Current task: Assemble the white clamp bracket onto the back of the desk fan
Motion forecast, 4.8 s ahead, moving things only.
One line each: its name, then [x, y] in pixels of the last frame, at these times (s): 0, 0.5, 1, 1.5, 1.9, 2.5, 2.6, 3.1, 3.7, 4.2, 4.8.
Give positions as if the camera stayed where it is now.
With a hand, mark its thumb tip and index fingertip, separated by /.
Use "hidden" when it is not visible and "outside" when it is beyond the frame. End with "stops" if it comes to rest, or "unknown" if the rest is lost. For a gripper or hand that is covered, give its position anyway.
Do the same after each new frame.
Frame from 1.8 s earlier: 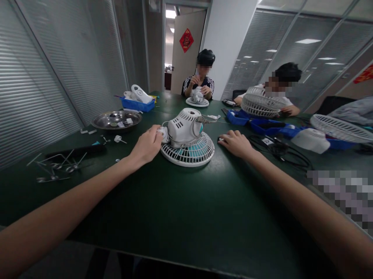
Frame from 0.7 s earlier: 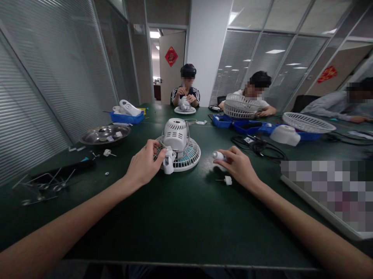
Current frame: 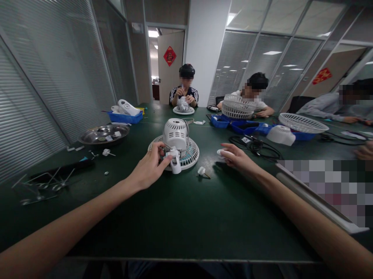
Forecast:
white plastic clamp bracket: [223, 153] [216, 160] [215, 162] [213, 145] [214, 158] [220, 156] stops
bolt with white knob: [202, 171] [211, 184] [204, 189] [197, 194] [197, 193] [196, 193] [196, 189] [196, 186] [216, 167] stops
left hand: [171, 155]/[166, 147] [208, 194]/[213, 183] [200, 196]/[210, 191] [196, 195]/[205, 191] [196, 194]/[204, 189] [196, 195]/[204, 186] [194, 191]/[202, 183] [171, 149]/[162, 160] [175, 153]/[169, 153] [174, 157]/[170, 162] [174, 165]/[174, 156]
right hand: [221, 151]/[221, 147] [210, 153]/[210, 158] [213, 156]/[216, 162] [207, 149]/[210, 153] [211, 154]/[215, 160] [218, 151]/[218, 148] [218, 152]/[216, 149] [193, 194]/[191, 186] [178, 171]/[179, 153] [183, 167]/[180, 158] [188, 157]/[186, 155]

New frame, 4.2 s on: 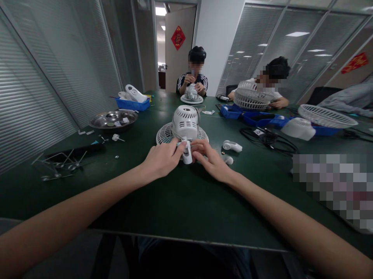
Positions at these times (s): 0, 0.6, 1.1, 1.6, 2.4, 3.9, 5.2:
white desk fan: [184, 133] [186, 133] [186, 133] [190, 138] stops
left hand: [185, 144]/[179, 150] [184, 153]/[184, 143] [188, 149]/[185, 146] [186, 159]/[185, 155] [186, 158]/[183, 150] [188, 163]/[183, 158] [183, 152]/[182, 160]
right hand: [194, 155]/[190, 146] [199, 145]/[197, 143] [199, 145]/[197, 142] [196, 156]/[192, 152] [200, 153]/[199, 153] [200, 154]/[198, 153] [197, 156]/[192, 151]

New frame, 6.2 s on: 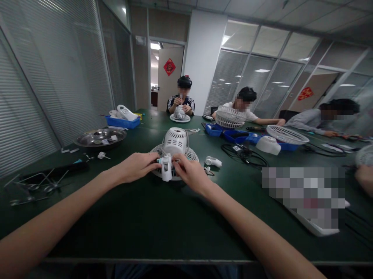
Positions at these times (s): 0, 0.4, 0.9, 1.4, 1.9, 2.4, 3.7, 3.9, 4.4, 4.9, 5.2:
left hand: [162, 164]/[159, 165] [162, 168]/[163, 160] [163, 169]/[167, 165] [166, 175]/[166, 168] [168, 171]/[168, 168] [167, 170]/[168, 164] [167, 173]/[168, 169] [166, 172]/[168, 165] [167, 172]/[171, 164] [167, 171]/[168, 163] [169, 168]/[169, 168]
right hand: [176, 165]/[173, 161] [177, 166]/[175, 163] [181, 166]/[179, 163] stops

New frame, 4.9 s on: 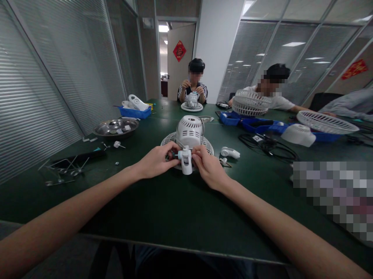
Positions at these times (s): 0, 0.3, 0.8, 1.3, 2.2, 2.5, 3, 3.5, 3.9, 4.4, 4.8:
left hand: [180, 162]/[181, 153] [183, 159]/[182, 159] [183, 158]/[183, 155] [184, 155]/[183, 162] [183, 166]/[183, 156] [177, 159]/[176, 148] [180, 159]/[180, 163] [180, 161]/[181, 153] [179, 161]/[181, 156] [179, 151]/[179, 158] [174, 146]/[175, 153]

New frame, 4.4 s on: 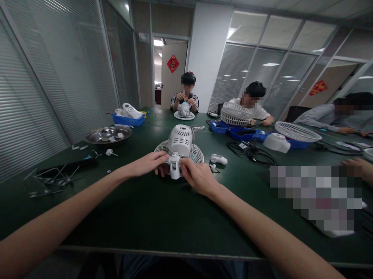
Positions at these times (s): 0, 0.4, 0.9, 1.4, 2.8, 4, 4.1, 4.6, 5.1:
bolt with white knob: [213, 167] [213, 167] [213, 167] [213, 167] [214, 164] [229, 157] [229, 157] [218, 156] [219, 156]
left hand: [172, 158]/[171, 164] [167, 153]/[168, 159] [169, 162]/[172, 162] [173, 170]/[175, 165] [175, 165]/[174, 170] [174, 161]/[173, 168] stops
right hand: [182, 168]/[180, 164] [183, 165]/[181, 162] [184, 164]/[182, 160] [182, 165]/[181, 161] [219, 163]/[212, 161] [227, 152]/[225, 152] [229, 150]/[226, 153] [216, 160]/[217, 155] [217, 157]/[221, 156]

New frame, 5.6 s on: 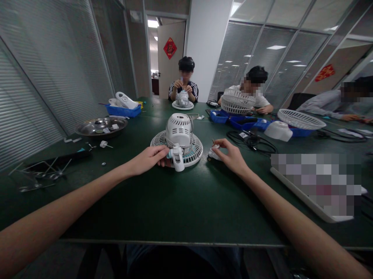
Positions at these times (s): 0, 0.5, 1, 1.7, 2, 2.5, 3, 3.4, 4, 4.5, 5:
white plastic clamp bracket: [216, 153] [216, 154] [217, 154] [217, 155] [217, 154] [226, 148] stops
bolt with white knob: [217, 146] [222, 148] [222, 149] hidden hidden hidden hidden hidden hidden [222, 156] [222, 156]
small metal nut: hidden hidden hidden hidden hidden [209, 160] [209, 160] [209, 160] [206, 157] [217, 159] [230, 160]
left hand: [170, 151]/[171, 160] [170, 152]/[171, 160] [171, 151]/[171, 160] [170, 152]/[171, 160] [170, 152]/[171, 160] [170, 152]/[172, 160] [170, 152]/[171, 161] [173, 166]/[176, 159] [172, 166]/[175, 160] [172, 163]/[176, 160] [171, 151]/[173, 153]
right hand: [214, 149]/[214, 145] [220, 152]/[219, 145] [220, 154]/[218, 148] [215, 157]/[210, 151] [213, 157]/[208, 150] [222, 150]/[223, 144] [230, 143]/[228, 141] [220, 155]/[219, 152] [209, 161]/[207, 159] [227, 154]/[230, 154] [228, 147]/[226, 149]

